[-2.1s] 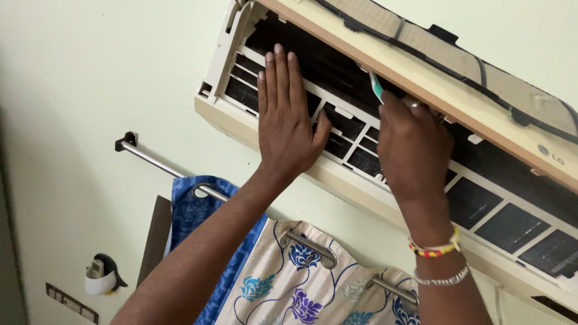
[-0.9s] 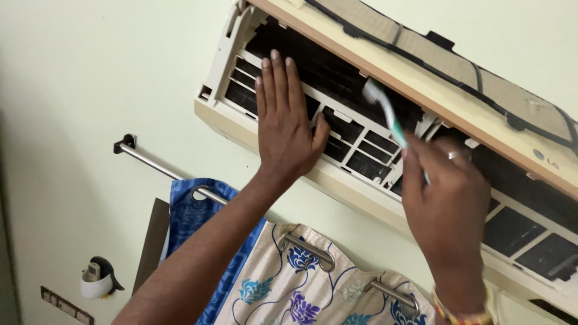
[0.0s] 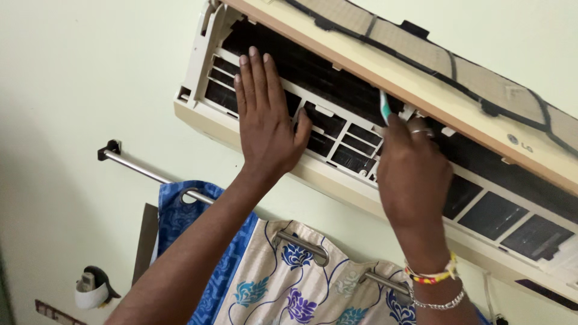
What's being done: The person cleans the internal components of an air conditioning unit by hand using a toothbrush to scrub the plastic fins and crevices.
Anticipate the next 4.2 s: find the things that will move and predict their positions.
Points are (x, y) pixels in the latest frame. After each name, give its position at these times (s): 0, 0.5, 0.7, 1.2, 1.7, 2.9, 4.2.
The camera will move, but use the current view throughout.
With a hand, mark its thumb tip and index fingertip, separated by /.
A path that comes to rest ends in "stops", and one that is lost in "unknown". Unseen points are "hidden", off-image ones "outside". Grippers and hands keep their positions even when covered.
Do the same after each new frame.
green and white toothbrush: (386, 109) (396, 117) (392, 118) (385, 114) (380, 126) (364, 132) (362, 97)
right hand: (392, 135)/(391, 123) (396, 150)/(399, 125) (397, 148)/(400, 130) (387, 135)/(392, 120) (384, 147)/(383, 129) (372, 150)/(368, 127) (367, 113)/(366, 96)

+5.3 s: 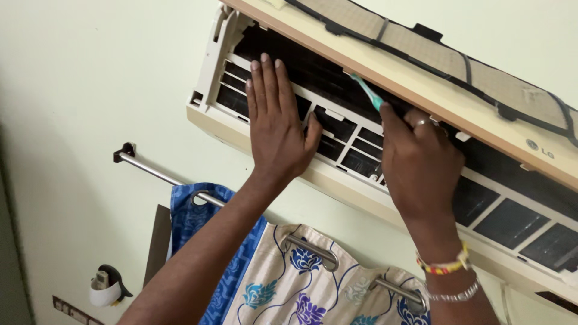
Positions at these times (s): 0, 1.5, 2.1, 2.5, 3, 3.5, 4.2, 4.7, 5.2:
green and white toothbrush: (375, 99) (373, 114) (374, 85) (360, 81) (351, 78) (336, 75) (329, 87) (330, 102) (323, 64)
left hand: (311, 113)/(274, 62) (308, 105)/(275, 53) (306, 106)/(272, 53) (303, 103)/(267, 51) (304, 109)/(260, 54) (306, 109)/(254, 58) (305, 108)/(251, 58) (303, 109)/(250, 57) (307, 113)/(253, 59)
right hand: (385, 123)/(383, 107) (390, 130)/(381, 116) (393, 100)/(394, 75) (368, 86)/(366, 77) (358, 97)/(351, 80) (348, 105)/(342, 91) (342, 113)/(333, 99) (352, 112)/(344, 100) (330, 81)/(330, 65)

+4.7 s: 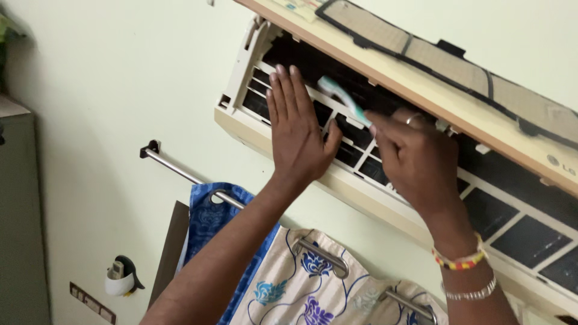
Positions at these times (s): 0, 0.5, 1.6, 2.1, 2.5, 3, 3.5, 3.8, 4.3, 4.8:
green and white toothbrush: (359, 112) (354, 78) (355, 90) (345, 104) (356, 88) (333, 98) (348, 73) (339, 77) (317, 84) (319, 60)
right hand: (379, 122)/(371, 110) (359, 93)/(360, 79) (363, 101)/(362, 90) (359, 127)/(353, 112) (366, 106)/(359, 90) (353, 111)/(347, 96) (355, 95)/(344, 83) (344, 104)/(335, 93) (328, 99)/(321, 89) (323, 77)/(320, 63)

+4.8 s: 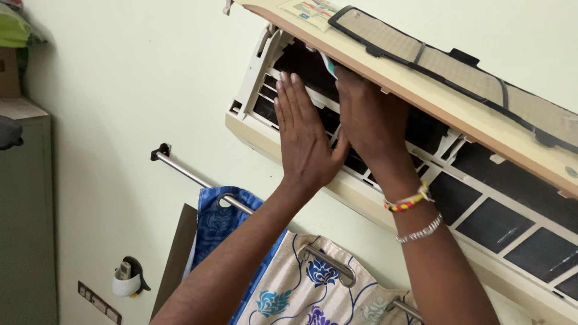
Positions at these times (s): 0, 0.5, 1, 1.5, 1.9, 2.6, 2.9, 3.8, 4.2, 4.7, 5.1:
green and white toothbrush: (331, 68) (317, 89) (341, 77) (339, 93) (337, 101) (329, 74) (331, 74) (320, 92) (341, 86) (338, 105) (347, 83)
left hand: (347, 124)/(292, 78) (342, 122)/(290, 76) (343, 127)/(290, 78) (340, 127)/(281, 79) (328, 125)/(271, 83) (315, 113)/(266, 75) stops
right hand: (334, 84)/(331, 71) (328, 102)/(325, 92) (348, 84)/(347, 78) (352, 104)/(349, 91) (347, 112)/(341, 102) (335, 86)/(337, 74) (343, 96)/(336, 84) (332, 103)/(325, 92) (351, 108)/(342, 96) (359, 117)/(348, 106) (360, 107)/(351, 94)

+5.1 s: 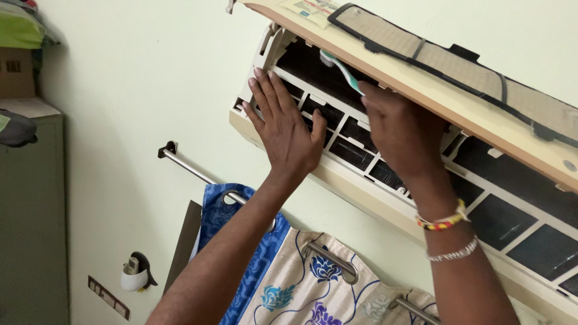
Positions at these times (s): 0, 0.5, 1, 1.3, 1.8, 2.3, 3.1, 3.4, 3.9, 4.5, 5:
green and white toothbrush: (353, 82) (323, 87) (338, 74) (339, 90) (357, 98) (376, 102) (370, 120) (316, 121) (279, 68) (289, 57) (280, 69)
left hand: (318, 113)/(269, 73) (319, 113)/(270, 75) (321, 115)/(273, 76) (320, 115)/(270, 74) (320, 113)/(271, 73) (316, 115)/(269, 74) (377, 147)/(373, 130) (330, 136)/(339, 144) (257, 80)/(262, 68) (262, 84)/(271, 67) (258, 87)/(261, 78)
right hand: (365, 106)/(357, 93) (332, 98)/(327, 88) (345, 94)/(342, 84) (350, 109)/(341, 102) (374, 113)/(369, 102) (383, 126)/(374, 115) (387, 145)/(385, 140) (387, 180)/(394, 168) (409, 231)/(409, 218) (412, 230)/(410, 223) (410, 236)/(408, 225)

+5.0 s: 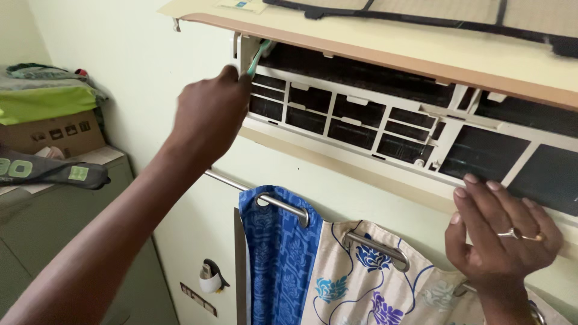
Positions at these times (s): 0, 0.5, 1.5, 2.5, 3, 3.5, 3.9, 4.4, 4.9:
green and white toothbrush: (253, 67) (263, 53) (273, 54) (265, 69) (273, 74) (263, 82) (276, 69) (285, 65) (295, 54)
left hand: (236, 93)/(237, 83) (243, 78)/(248, 64) (264, 75)/(263, 65) (254, 103)/(255, 78) (261, 103)/(260, 101) (252, 117)/(254, 103) (263, 95)/(263, 95) (270, 90)/(272, 91) (279, 81)/(282, 80)
right hand: (463, 214)/(460, 200) (465, 215)/(463, 201) (467, 209)/(458, 200) (457, 200)/(454, 185) (391, 163)/(403, 107) (394, 161)/(399, 113) (394, 159)/(398, 114) (393, 159)/(395, 114) (393, 161)/(395, 118)

